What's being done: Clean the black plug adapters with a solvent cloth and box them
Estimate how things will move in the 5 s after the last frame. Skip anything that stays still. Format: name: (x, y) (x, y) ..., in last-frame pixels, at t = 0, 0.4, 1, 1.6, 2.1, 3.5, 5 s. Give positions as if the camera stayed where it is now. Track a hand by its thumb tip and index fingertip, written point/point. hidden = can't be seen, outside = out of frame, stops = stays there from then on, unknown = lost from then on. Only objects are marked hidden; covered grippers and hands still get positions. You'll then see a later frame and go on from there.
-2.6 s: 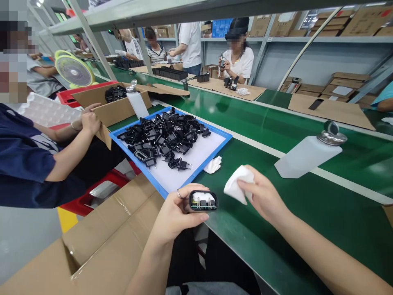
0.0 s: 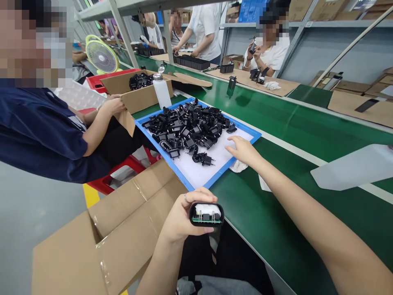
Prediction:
black adapter body: (206, 215) (227, 268) (236, 200) (241, 196) (237, 194) (239, 195) hidden
black two-pin plug cap: (206, 160) (206, 160) (205, 161) (227, 179) (240, 189) (240, 192) hidden
left hand: (213, 229)/(212, 198) (233, 284)/(234, 255) (239, 205)/(240, 189) (220, 172)/(227, 174) (226, 190)/(223, 176) (235, 201)/(231, 201) unknown
right hand: (225, 146)/(226, 138) (216, 146)/(218, 139) (207, 165)/(200, 159) (240, 188)/(232, 150) (243, 190)/(246, 186) (243, 199)/(243, 195) unknown

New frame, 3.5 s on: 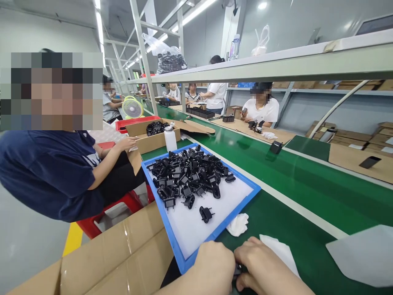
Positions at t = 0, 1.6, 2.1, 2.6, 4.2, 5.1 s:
black adapter body: (237, 271) hidden hidden outside hidden hidden
black two-pin plug cap: (238, 268) hidden hidden outside hidden hidden

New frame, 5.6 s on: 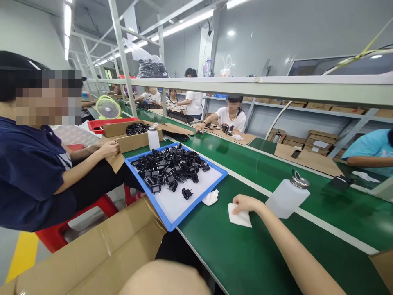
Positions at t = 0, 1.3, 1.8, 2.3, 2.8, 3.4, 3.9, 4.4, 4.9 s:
white folded cloth: (239, 216) (305, 174) (302, 175) (302, 175) (306, 173) (306, 174) (302, 175) (320, 174) (319, 172)
black adapter body: hidden (214, 143) (214, 143) (214, 143) (214, 143) (214, 143) (239, 157) (240, 158) (260, 163)
left hand: outside/(234, 283) (247, 199)/(249, 203) (248, 199)/(250, 203) (249, 200)/(250, 203) (248, 200)/(250, 203) (249, 198)/(248, 201) (230, 164)/(225, 154) (233, 159)/(226, 159) (245, 168)/(244, 159)
right hand: (236, 213)/(237, 209) (310, 175)/(304, 174) (307, 174)/(300, 174) (307, 175)/(300, 175) (312, 174)/(304, 174) (312, 176)/(304, 175) (306, 175)/(299, 176) (325, 172)/(320, 171) (326, 169)/(319, 166)

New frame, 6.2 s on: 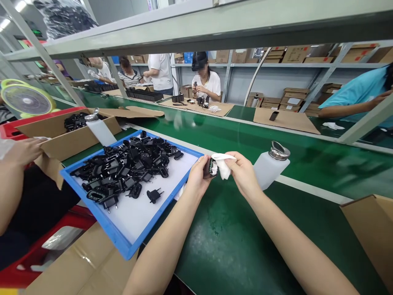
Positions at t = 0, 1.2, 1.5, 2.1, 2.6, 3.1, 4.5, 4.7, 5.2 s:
white folded cloth: (223, 164) (217, 173) (223, 161) (226, 164) (210, 169) (221, 177) (207, 181) (214, 178) (218, 167)
black adapter body: (211, 167) (192, 165) (196, 168) (205, 170) (192, 173) (192, 165) (185, 165) (188, 164) (210, 178)
left hand: (208, 153)/(208, 157) (201, 151)/(202, 156) (204, 152)/(205, 156) (210, 153)/(211, 158) (206, 154)/(205, 161) (198, 152)/(202, 156) (193, 150)/(194, 154) (193, 149)/(195, 153) (213, 158)/(214, 162)
right hand: (226, 158)/(224, 157) (219, 168)/(217, 169) (233, 153)/(233, 154) (229, 159)/(230, 159) (215, 175)/(210, 176) (223, 168)/(219, 169) (213, 181)/(204, 177) (224, 166)/(217, 167) (221, 170)/(213, 160)

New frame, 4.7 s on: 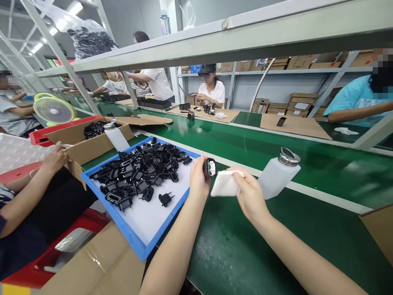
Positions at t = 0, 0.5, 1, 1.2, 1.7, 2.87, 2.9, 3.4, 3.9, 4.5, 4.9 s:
white folded cloth: (226, 183) (230, 172) (213, 177) (213, 184) (217, 214) (217, 214) (217, 214) (223, 208) (199, 235) (205, 233) (209, 251)
black adapter body: (209, 168) (221, 179) (209, 169) (203, 169) (150, 233) (101, 281) (102, 281) (181, 238) (188, 241) (188, 240) (191, 243)
left hand: (204, 155)/(206, 159) (223, 163)/(224, 167) (208, 158)/(214, 164) (197, 155)/(201, 160) (145, 202)/(149, 211) (91, 244)/(105, 248) (91, 245)/(105, 249) (183, 249)/(172, 221) (194, 251)/(185, 231) (195, 247)/(186, 229) (198, 250)/(189, 232)
right hand: (234, 171)/(227, 172) (232, 175)/(223, 165) (217, 195)/(204, 192) (218, 187)/(207, 184) (215, 186)/(212, 178) (162, 207)/(165, 199) (162, 207)/(165, 199) (221, 202)/(224, 193) (205, 228)/(197, 226) (213, 226)/(206, 225) (211, 241)/(206, 247)

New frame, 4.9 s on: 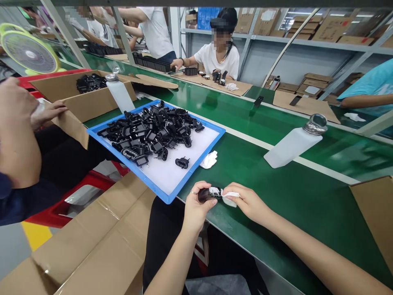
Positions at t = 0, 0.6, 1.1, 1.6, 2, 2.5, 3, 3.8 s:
white folded cloth: (231, 198) (236, 187) (227, 185) (232, 190) (226, 178) (228, 185) (226, 187) (231, 185)
black adapter body: (211, 194) (214, 194) (211, 195) (211, 197) (211, 196) (215, 196) (219, 196) (215, 197)
left hand: (217, 199)/(209, 186) (218, 201)/(206, 192) (217, 200)/(210, 193) (218, 200)/(211, 193) (217, 199)/(211, 194) (218, 201)/(215, 197) (218, 202)/(223, 201) (219, 201)/(215, 197)
right hand: (228, 194)/(223, 198) (224, 171)/(220, 163) (225, 181)/(225, 180) (221, 187)/(223, 186) (221, 179)/(223, 179) (227, 188)/(224, 188) (224, 186)/(223, 186) (225, 185)/(223, 183)

